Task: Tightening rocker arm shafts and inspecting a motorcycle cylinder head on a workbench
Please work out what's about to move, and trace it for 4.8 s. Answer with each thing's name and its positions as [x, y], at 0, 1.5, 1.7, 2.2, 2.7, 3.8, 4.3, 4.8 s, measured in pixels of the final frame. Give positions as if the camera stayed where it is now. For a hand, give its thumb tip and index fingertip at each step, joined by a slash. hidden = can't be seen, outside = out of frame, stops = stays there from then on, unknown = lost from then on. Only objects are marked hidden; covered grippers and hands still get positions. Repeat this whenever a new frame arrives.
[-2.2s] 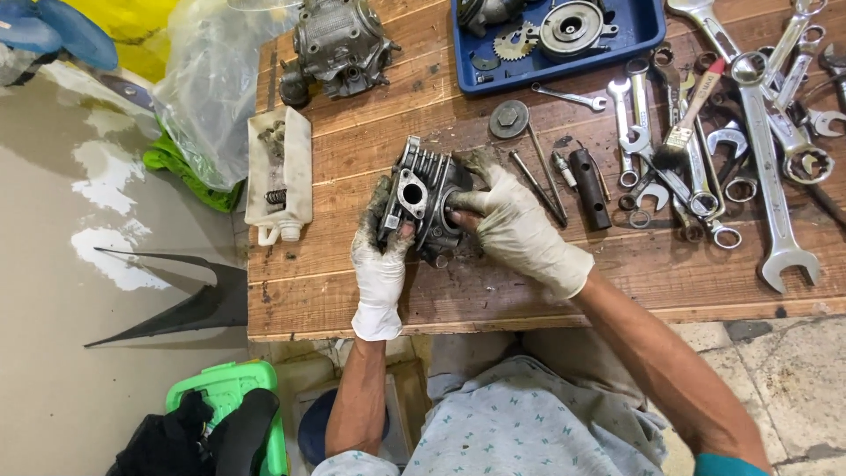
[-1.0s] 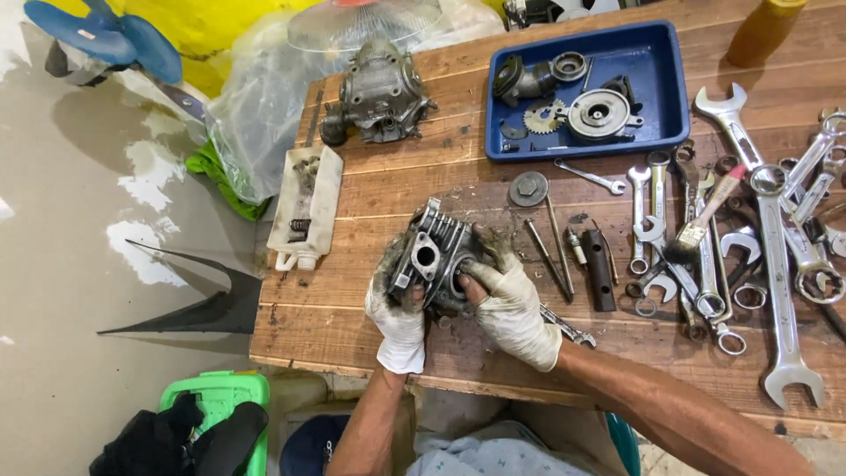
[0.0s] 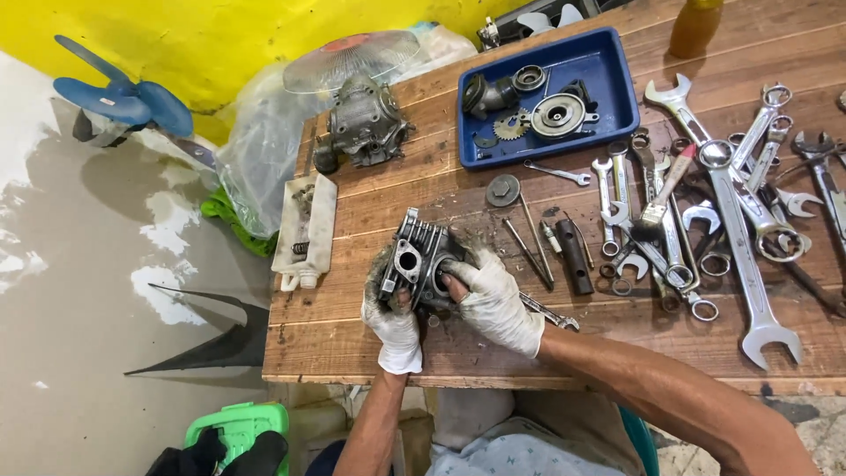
right hand: [440, 273]/[439, 262] [442, 270]/[439, 258] [447, 269]/[447, 257] [443, 271]/[445, 259] [450, 270]/[449, 257] [463, 288]/[474, 285] [467, 272]/[473, 266] [463, 279]/[473, 258]

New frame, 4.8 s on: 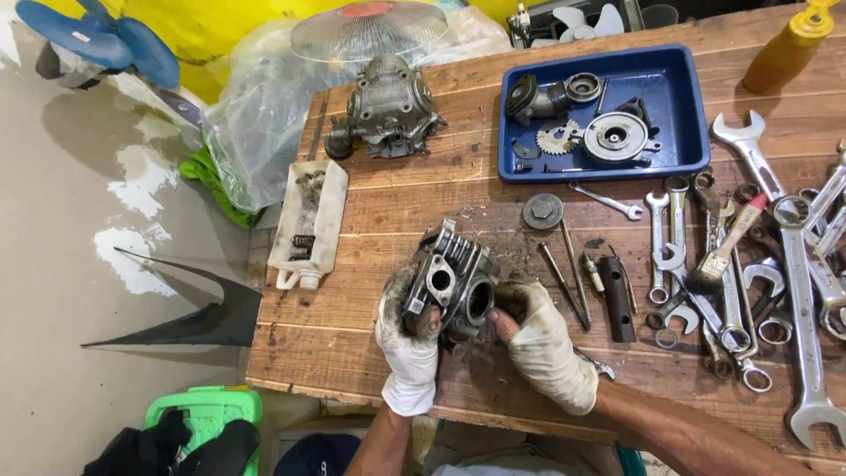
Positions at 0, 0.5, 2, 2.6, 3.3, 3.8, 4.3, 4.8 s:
finned metal cylinder head: [451, 284] [451, 281] [451, 281] [441, 272] [423, 283] [408, 277] [405, 278] [411, 273]
left hand: [435, 307]/[407, 276] [437, 301]/[406, 269] [445, 300]/[413, 249] [399, 253]/[405, 249] [357, 270]/[358, 259] [379, 283]/[371, 254] stops
right hand: [494, 311]/[506, 288] [494, 312]/[497, 295] [501, 299]/[503, 258] [483, 289]/[487, 243] [441, 280]/[436, 240] [412, 252]/[404, 227] [400, 252]/[411, 220] [442, 310]/[438, 245]

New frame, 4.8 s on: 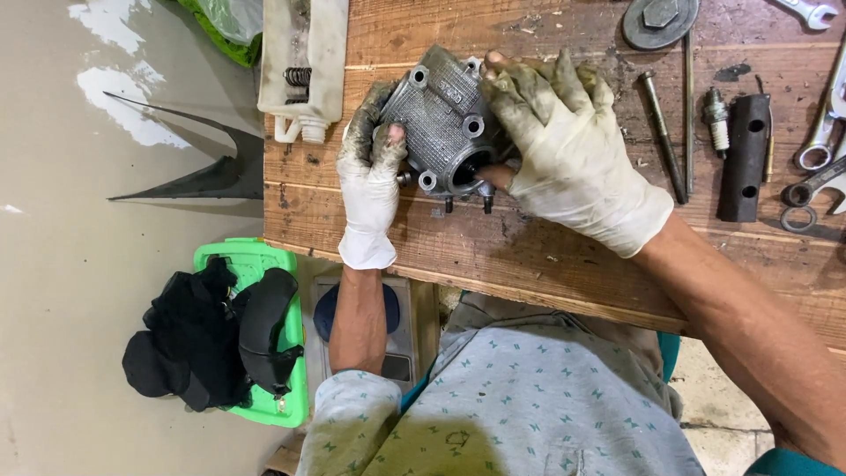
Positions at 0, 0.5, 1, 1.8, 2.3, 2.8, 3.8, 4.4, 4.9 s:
finned metal cylinder head: [446, 124] [439, 125] [449, 124] [450, 128] [446, 88] [459, 96] [450, 52] [449, 39] [450, 34]
left hand: [398, 129]/[383, 92] [398, 131]/[381, 95] [394, 127]/[381, 91] [389, 83]/[401, 70] [380, 111]/[387, 65] [366, 115]/[378, 108] [435, 73]/[403, 11] [417, 42]/[399, 8] [422, 39]/outside
right hand: [485, 176]/[488, 78] [468, 172]/[475, 127] [518, 119]/[534, 52] [480, 163]/[477, 126] [460, 68]/[478, 78] [473, 47]/[502, 74] [538, 132]/[543, 82] [518, 187]/[501, 134] [522, 191]/[499, 138]

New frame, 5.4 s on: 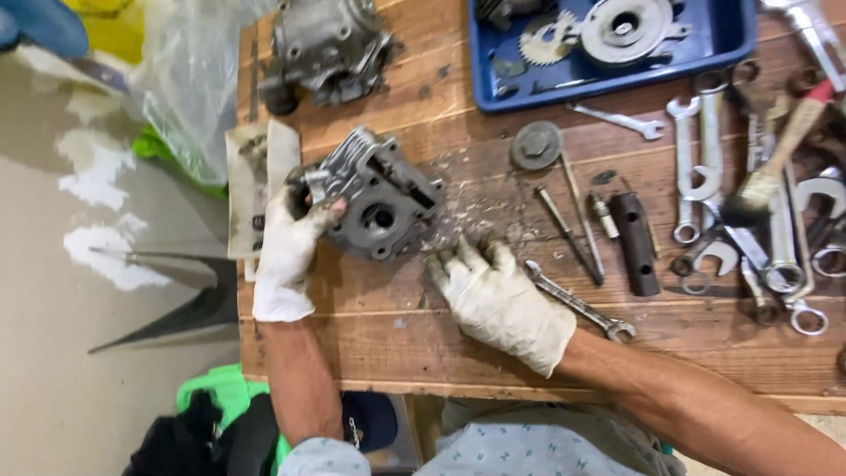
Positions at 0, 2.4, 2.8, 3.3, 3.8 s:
finned metal cylinder head: [373, 196] [395, 224] stops
round silver metal cover with tabs: [625, 26] hidden [594, 37] [556, 54] [546, 62]
left hand: [350, 199]/[329, 170] [370, 251]/[337, 214] [370, 250]/[336, 215] [370, 242]/[337, 200] [366, 245]/[340, 212]

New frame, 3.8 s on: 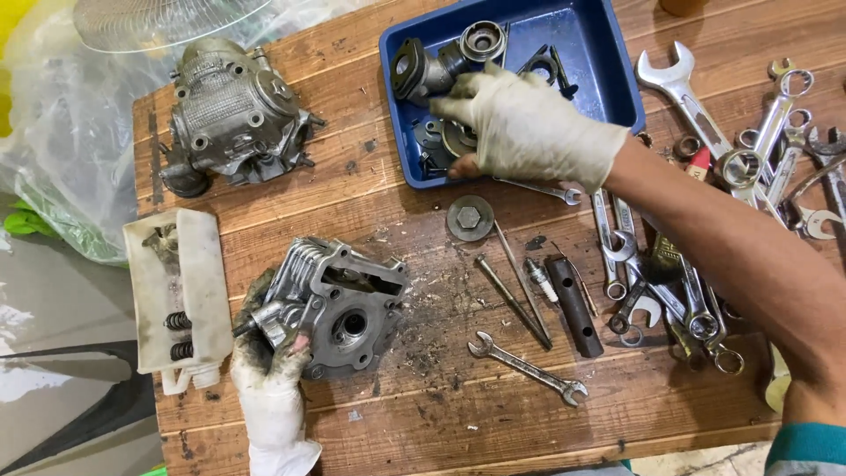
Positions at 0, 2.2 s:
finned metal cylinder head: [332, 308] [312, 316]
left hand: [306, 336]/[273, 300] [274, 329]/[259, 297]
right hand: [453, 175]/[433, 99] [462, 270]/[460, 267]

